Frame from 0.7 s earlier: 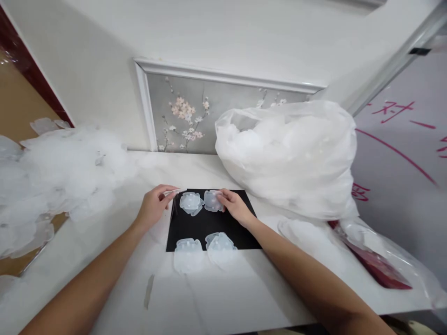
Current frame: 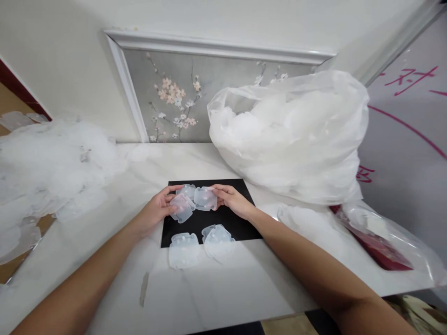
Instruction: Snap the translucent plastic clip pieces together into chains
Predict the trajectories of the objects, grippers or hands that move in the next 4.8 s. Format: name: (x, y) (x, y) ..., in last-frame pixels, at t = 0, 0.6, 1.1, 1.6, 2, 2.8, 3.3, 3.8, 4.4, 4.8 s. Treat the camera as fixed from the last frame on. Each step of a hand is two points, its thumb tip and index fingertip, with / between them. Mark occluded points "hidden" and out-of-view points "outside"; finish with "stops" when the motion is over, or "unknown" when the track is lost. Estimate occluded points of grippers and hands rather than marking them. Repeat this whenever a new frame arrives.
translucent plastic clip piece: (182, 208) (180, 209) (179, 213) (186, 205) (179, 202) (182, 205) (182, 229) (186, 252) hidden hidden
translucent plastic clip piece: (205, 198) (204, 199) (203, 198) (201, 198) (200, 199) (207, 208) (209, 234) (214, 238) hidden hidden
translucent plastic clip piece: (187, 193) (187, 193) (187, 193) (187, 193) (187, 193) (187, 193) (187, 193) (189, 195) (171, 194) (176, 200)
left hand: (184, 206)/(183, 188) (172, 188)/(184, 192) (175, 215)/(186, 202) (181, 204)/(177, 208) (178, 199)/(179, 193) (174, 190)/(182, 193) (186, 225)/(191, 215) (180, 200)/(189, 196) (165, 185)/(164, 187) (174, 189)/(171, 191)
right hand: (211, 189)/(205, 193) (213, 191)/(205, 188) (223, 209)/(203, 187) (208, 196)/(210, 198) (209, 198)/(206, 190) (207, 194)/(212, 198) (205, 219)/(211, 224) (204, 195)/(203, 189) (196, 202)/(194, 193) (201, 194)/(204, 191)

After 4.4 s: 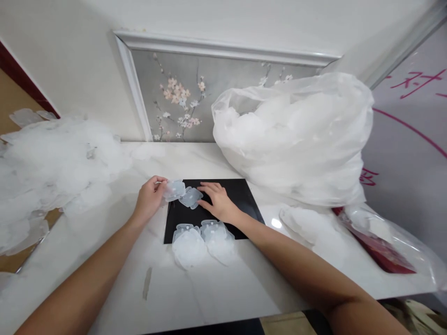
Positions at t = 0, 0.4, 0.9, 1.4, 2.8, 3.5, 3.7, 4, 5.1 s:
small stack of translucent plastic clips: (188, 247) (188, 247) (188, 247) (188, 247) (188, 247) (189, 250) (185, 256) (175, 221) hidden
small stack of translucent plastic clips: (218, 241) (218, 241) (218, 241) (218, 241) (218, 241) (213, 248) (211, 251) (194, 234) hidden
translucent plastic clip piece: (174, 191) (179, 197) (179, 197) (180, 198) (179, 200) (187, 245) hidden hidden hidden
translucent plastic clip piece: (191, 197) (199, 192) (207, 191) (207, 192) (207, 192) (211, 242) hidden hidden hidden
left hand: (168, 182)/(168, 184) (178, 186)/(174, 189) (170, 204)/(181, 184) (180, 206)/(180, 179) (169, 184)/(179, 186) (192, 256)/(190, 236) (188, 264)/(190, 239) (188, 218)/(182, 197) (155, 202)/(148, 185)
right hand: (199, 200)/(197, 191) (204, 192)/(207, 190) (216, 187)/(208, 179) (221, 198)/(208, 178) (214, 185)/(211, 184) (217, 254)/(211, 232) (218, 255)/(215, 236) (195, 220)/(199, 211) (240, 122)/(241, 125)

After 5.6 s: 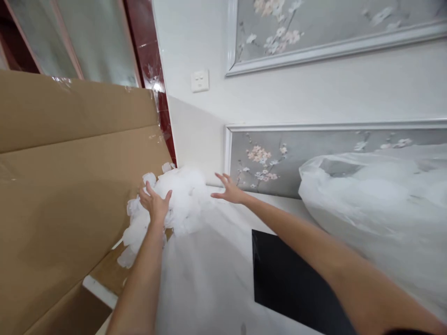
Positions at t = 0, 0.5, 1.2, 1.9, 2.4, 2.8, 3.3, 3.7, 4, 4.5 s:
heap of translucent plastic clips: (171, 205) (158, 213) (187, 216) (166, 229) (171, 232) (181, 228) (183, 212) stops
translucent plastic clip piece: hidden hidden hidden hidden hidden hidden hidden (262, 243) (296, 255) (286, 252)
translucent plastic clip piece: hidden hidden hidden hidden hidden (263, 256) (263, 256) (263, 256) (300, 256) (315, 257)
left hand: (171, 191)/(147, 184) (185, 198)/(159, 193) (225, 223)/(219, 204) unknown
right hand: (210, 196)/(214, 174) (175, 197)/(172, 184) (244, 225)/(234, 209) (174, 186)/(175, 179) (184, 209)/(177, 198) (235, 202)/(226, 191) (291, 239)/(280, 235) (270, 250)/(264, 235) (313, 252)/(305, 243) (329, 261)/(312, 255)

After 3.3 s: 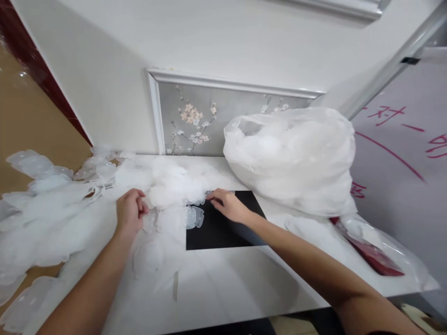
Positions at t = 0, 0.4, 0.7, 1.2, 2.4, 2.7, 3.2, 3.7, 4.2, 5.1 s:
translucent plastic clip piece: hidden (192, 212) (218, 212) (211, 212) (210, 211) (211, 208) (210, 211) (214, 213) (248, 258) (248, 258)
translucent plastic clip piece: (194, 217) (194, 217) (219, 210) (228, 209) (228, 203) (233, 207) (232, 207) (235, 215) (255, 241) (255, 241)
translucent plastic clip piece: hidden hidden hidden hidden hidden hidden hidden hidden (202, 197) (210, 215)
translucent plastic clip piece: hidden (230, 191) (230, 191) (230, 191) (230, 191) (230, 191) (230, 191) (230, 191) (230, 191) (227, 207)
left hand: (140, 196)/(143, 197) (189, 219)/(196, 204) (213, 216)/(213, 201) (209, 215)/(208, 196) (208, 212)/(211, 207) (211, 199)/(205, 207) (202, 196)/(210, 201) (207, 195)/(214, 202) (202, 202)/(206, 197) (205, 222)/(202, 203)
right hand: (213, 201)/(205, 200) (198, 215)/(193, 204) (227, 206)/(222, 200) (236, 209)/(226, 208) (233, 210)/(227, 202) (237, 196)/(231, 199) (239, 193)/(231, 197) (233, 205)/(234, 206) (238, 207)/(238, 209) (233, 220)/(233, 206)

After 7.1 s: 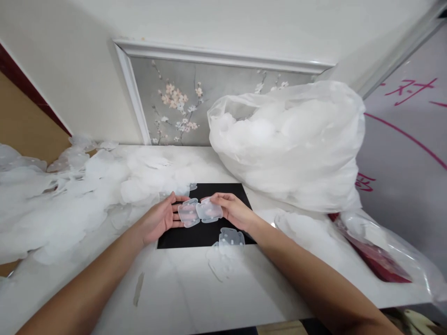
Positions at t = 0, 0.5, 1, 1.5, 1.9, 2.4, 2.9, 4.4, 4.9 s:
translucent plastic clip piece: (189, 213) (205, 232) (224, 250) hidden hidden hidden hidden hidden hidden
translucent plastic clip piece: (210, 210) (218, 227) (226, 246) (229, 251) (229, 251) (229, 251) (229, 251) (229, 251) hidden
translucent plastic clip piece: hidden hidden (183, 190) (182, 207) (182, 205) (181, 207) (182, 205) (192, 218) (223, 261)
translucent plastic clip piece: hidden hidden hidden hidden (215, 172) (206, 204) (206, 204) (201, 213) (223, 257)
left hand: (178, 190)/(189, 199) (191, 204)/(196, 203) (179, 196)/(184, 198) (183, 203)/(179, 190) (182, 199)/(182, 191) (180, 194)/(183, 194) (172, 188)/(182, 192) (189, 216)/(192, 196) (177, 205)/(179, 203)
right hand: (210, 198)/(210, 203) (210, 225)/(210, 215) (216, 227)/(213, 226) (213, 190)/(211, 187) (213, 172)/(211, 173) (211, 191)/(205, 196) (218, 181)/(205, 195) (201, 207)/(208, 203) (197, 207)/(195, 203)

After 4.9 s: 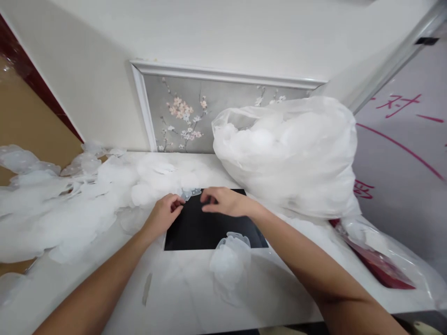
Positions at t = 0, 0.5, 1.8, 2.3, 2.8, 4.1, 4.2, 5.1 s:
translucent plastic clip piece: (180, 194) (183, 196) (174, 192) (185, 206) (185, 203) (112, 259) (112, 259) hidden
translucent plastic clip piece: hidden hidden (189, 191) (206, 203) (208, 206) (188, 225) (186, 226) hidden
left hand: (184, 208)/(185, 206) (189, 203)/(177, 196) (175, 193)/(168, 177) (175, 193)/(186, 194) (173, 187)/(186, 192) (126, 231)/(128, 218) (123, 247)/(125, 232) (183, 195)/(181, 187)
right hand: (203, 210)/(201, 206) (185, 199)/(189, 191) (195, 192)/(196, 195) (211, 192)/(212, 195) (213, 193)/(208, 196) (191, 220)/(192, 217) (192, 221)/(191, 218) (187, 193)/(193, 193)

